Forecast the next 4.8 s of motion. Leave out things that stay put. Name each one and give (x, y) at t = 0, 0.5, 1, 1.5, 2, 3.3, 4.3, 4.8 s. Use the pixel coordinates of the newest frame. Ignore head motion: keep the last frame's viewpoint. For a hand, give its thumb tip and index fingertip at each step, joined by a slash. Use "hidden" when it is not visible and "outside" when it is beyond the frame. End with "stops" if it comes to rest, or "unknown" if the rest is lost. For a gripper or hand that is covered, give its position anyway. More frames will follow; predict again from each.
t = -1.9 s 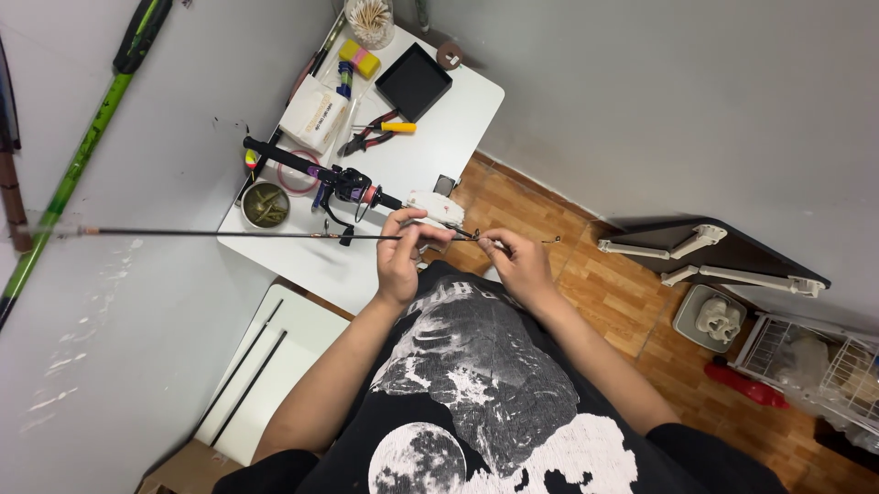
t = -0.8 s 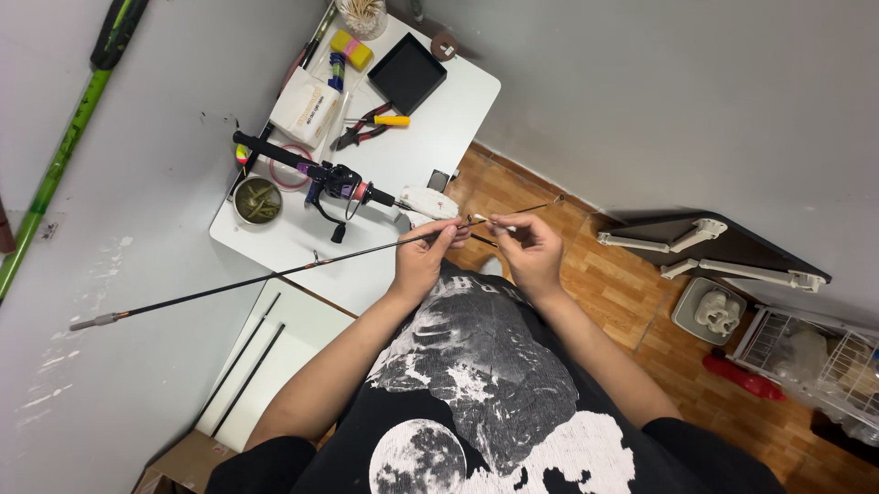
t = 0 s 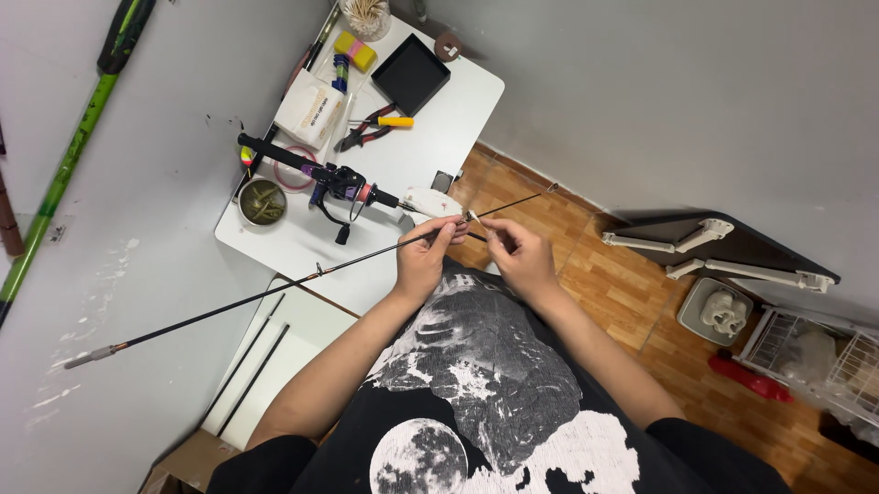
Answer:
thin black fishing rod tip section: (321, 273) (329, 268) (337, 246) (341, 259) (345, 258) (355, 240) (350, 253) (348, 254)
cotton swab: (481, 224) (485, 220) (491, 208) (506, 197) (499, 199) (507, 196) (514, 191) (504, 203)
left hand: (450, 225)/(461, 218) (451, 220)/(461, 212) (466, 196)/(474, 187) (468, 196)/(478, 185) (471, 200)/(478, 188) (482, 190)/(488, 179) (474, 193)/(479, 181) (473, 198)/(481, 189)
right hand: (488, 233)/(485, 221) (493, 229)/(487, 215) (501, 212)/(496, 201) (512, 206)/(506, 195) (502, 209)/(504, 199) (507, 208)/(515, 205) (517, 202)/(522, 201) (508, 215)/(510, 212)

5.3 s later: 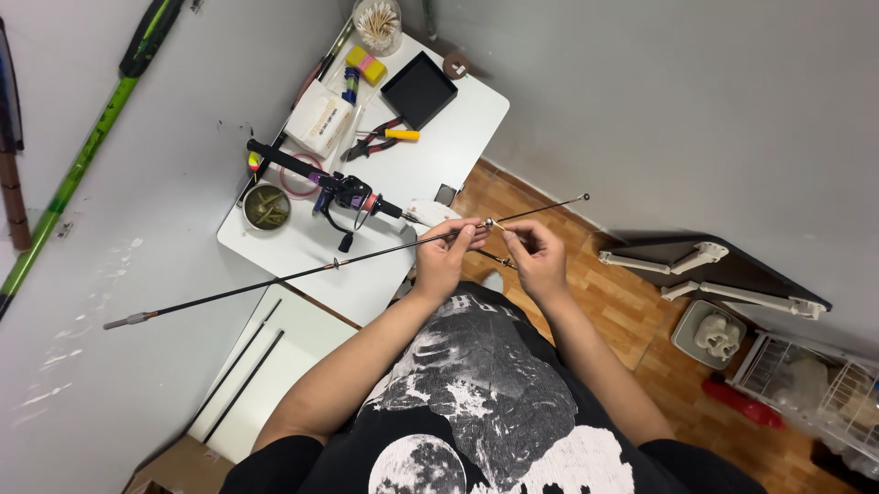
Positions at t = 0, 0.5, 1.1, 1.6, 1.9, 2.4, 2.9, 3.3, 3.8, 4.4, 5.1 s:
thin black fishing rod tip section: (335, 265) (328, 276) (330, 273) (328, 271) (329, 273) (328, 262) (334, 249) (332, 245) (329, 253) (324, 262) (307, 307)
cotton swab: (501, 228) (496, 226) (493, 232) (492, 233) (493, 233) (495, 231) (498, 232) (496, 235) (500, 233) (544, 216) (548, 209)
left hand: (470, 227)/(479, 221) (459, 228)/(469, 221) (460, 229)/(470, 223) (460, 230)/(471, 222) (461, 230)/(472, 224) (461, 230)/(471, 223) (470, 239)/(482, 234) (471, 240)/(483, 235) (464, 234)/(475, 229) (460, 234)/(470, 228) (484, 253)/(480, 233)
right hand: (506, 235)/(506, 231) (505, 233)/(502, 233) (498, 239)/(494, 236) (499, 236)/(496, 233) (501, 236)/(496, 233) (503, 233)/(501, 230) (508, 226)/(505, 221) (512, 233)/(500, 226) (511, 232)/(507, 228) (545, 227)/(541, 226) (553, 211)/(544, 216)

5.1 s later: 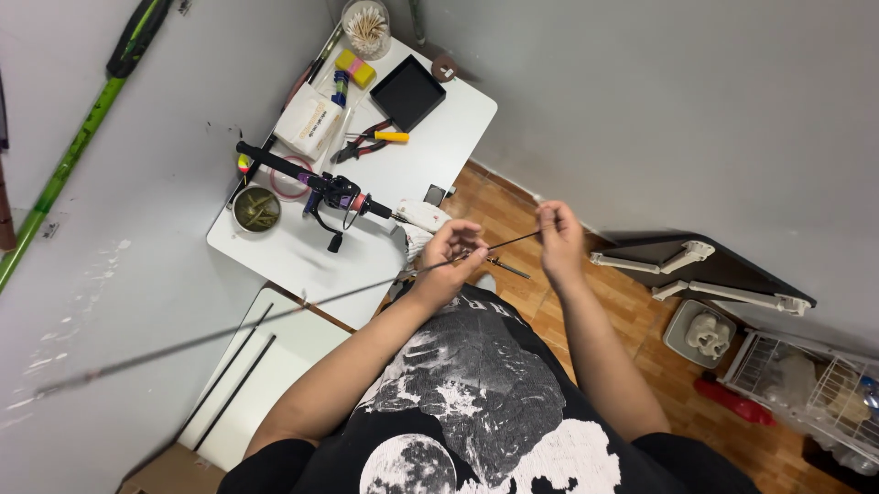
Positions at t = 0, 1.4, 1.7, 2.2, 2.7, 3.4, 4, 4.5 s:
thin black fishing rod tip section: (305, 306) (327, 367) (338, 370) (352, 379) (350, 376) (346, 374) (336, 368) (334, 369)
cotton swab: (543, 206) (528, 225) (529, 226) (529, 229) (528, 230) (526, 232) (530, 225) (530, 225)
left hand: (480, 250)/(476, 230) (484, 249)/(490, 239) stops
right hand: (547, 208)/(539, 213) (530, 231)/(529, 226) (535, 232)/(536, 227) (532, 233)/(534, 231) (532, 235)/(533, 231) (532, 235)/(533, 233) (536, 228)/(535, 222) (536, 227)/(536, 222)

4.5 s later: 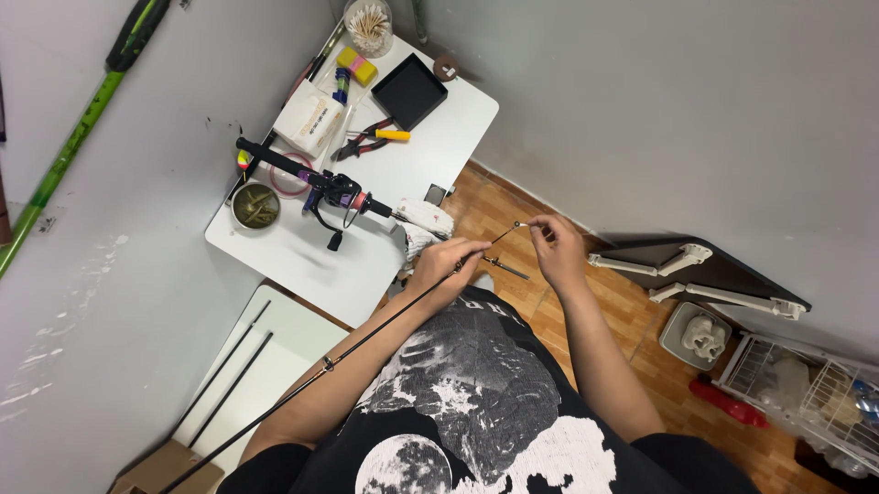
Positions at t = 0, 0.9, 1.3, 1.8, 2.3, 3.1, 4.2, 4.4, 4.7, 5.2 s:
thin black fishing rod tip section: (328, 366) (304, 341) (300, 355) (298, 368) (299, 365) (321, 380) (346, 362) (369, 366) (385, 326) (383, 300)
cotton swab: (527, 225) (525, 236) (521, 239) (523, 228) (516, 232) (519, 212) (464, 263) (470, 252) (464, 254) (442, 268)
left hand: (476, 255)/(487, 244) (477, 258)/(488, 248) (473, 261)/(482, 251) (467, 258)/(475, 247) (467, 255)/(477, 242) (460, 247)/(470, 236) (466, 244)/(467, 219) (464, 246)/(470, 220) (469, 255)/(474, 234) (474, 263)/(473, 264)
right hand: (533, 227)/(533, 222) (527, 233)/(526, 232) (523, 238)/(522, 239) (522, 233)/(520, 230) (519, 236)/(513, 228) (519, 222)/(518, 212) (473, 267)/(471, 262) (480, 254)/(478, 246) (475, 254)/(474, 248) (456, 266)/(445, 264)

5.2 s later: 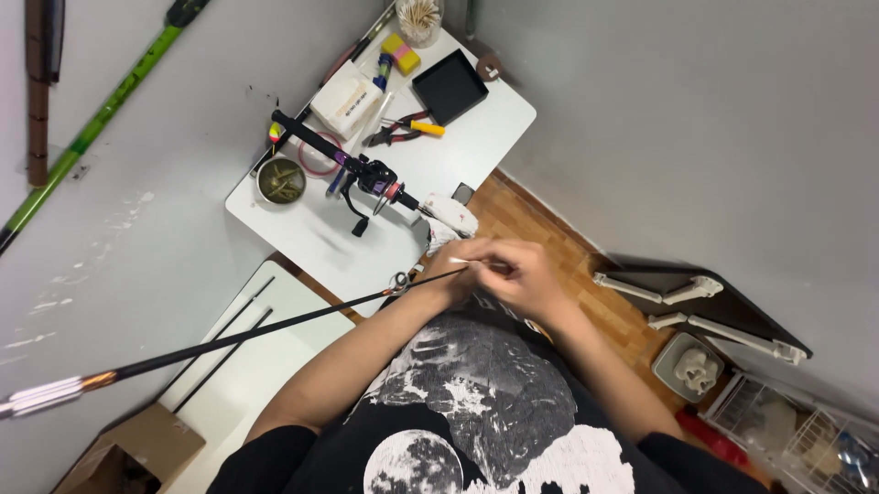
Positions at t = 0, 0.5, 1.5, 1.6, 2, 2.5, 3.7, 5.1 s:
thin black fishing rod tip section: (396, 288) (414, 262) (489, 244) (488, 240) (497, 228) (499, 229) (485, 225) (494, 232)
cotton swab: (464, 262) (426, 286) (500, 257) (503, 243) (507, 233) (512, 235) (503, 236) (514, 224)
left hand: (491, 261)/(489, 262) (490, 256)/(501, 241) (482, 239)/(495, 237) (476, 231)/(492, 227) (484, 229)/(492, 208) (491, 235)/(496, 212) (473, 230)/(483, 222) (481, 231)/(495, 223)
right hand: (479, 262)/(468, 259) (441, 276)/(434, 277) (506, 259)/(503, 254) (510, 249)/(505, 246) (515, 239)/(512, 230) (515, 242)/(519, 239) (506, 237)/(505, 238) (519, 225)/(521, 228)

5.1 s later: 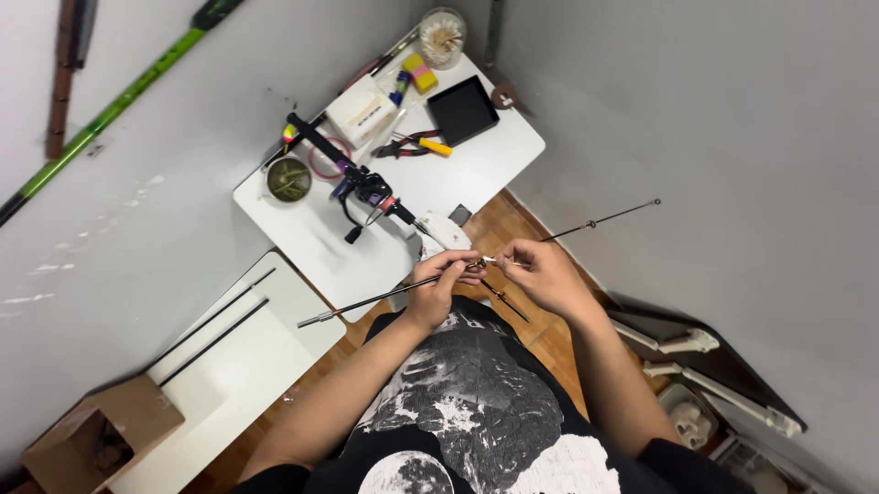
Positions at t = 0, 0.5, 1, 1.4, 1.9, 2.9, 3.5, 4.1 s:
thin black fishing rod tip section: (475, 265) (402, 252) (388, 243) (415, 245) (457, 251) (466, 252) (413, 248) (365, 264)
cotton swab: (496, 259) (431, 247) (403, 252) (478, 232) (576, 223) (580, 220) (534, 230) (502, 244)
left hand: (462, 262)/(478, 255) (383, 260)/(395, 246) (370, 247)/(385, 240) (397, 242)/(412, 238) (438, 251)/(451, 249) (446, 253)/(460, 254) (417, 242)/(459, 245) (437, 240)/(445, 252)
right hand: (501, 262)/(502, 264) (441, 254)/(436, 254) (412, 256)/(410, 254) (478, 240)/(477, 236) (578, 229)/(580, 233) (583, 223)/(580, 227) (538, 237)/(538, 239) (506, 251)/(506, 252)

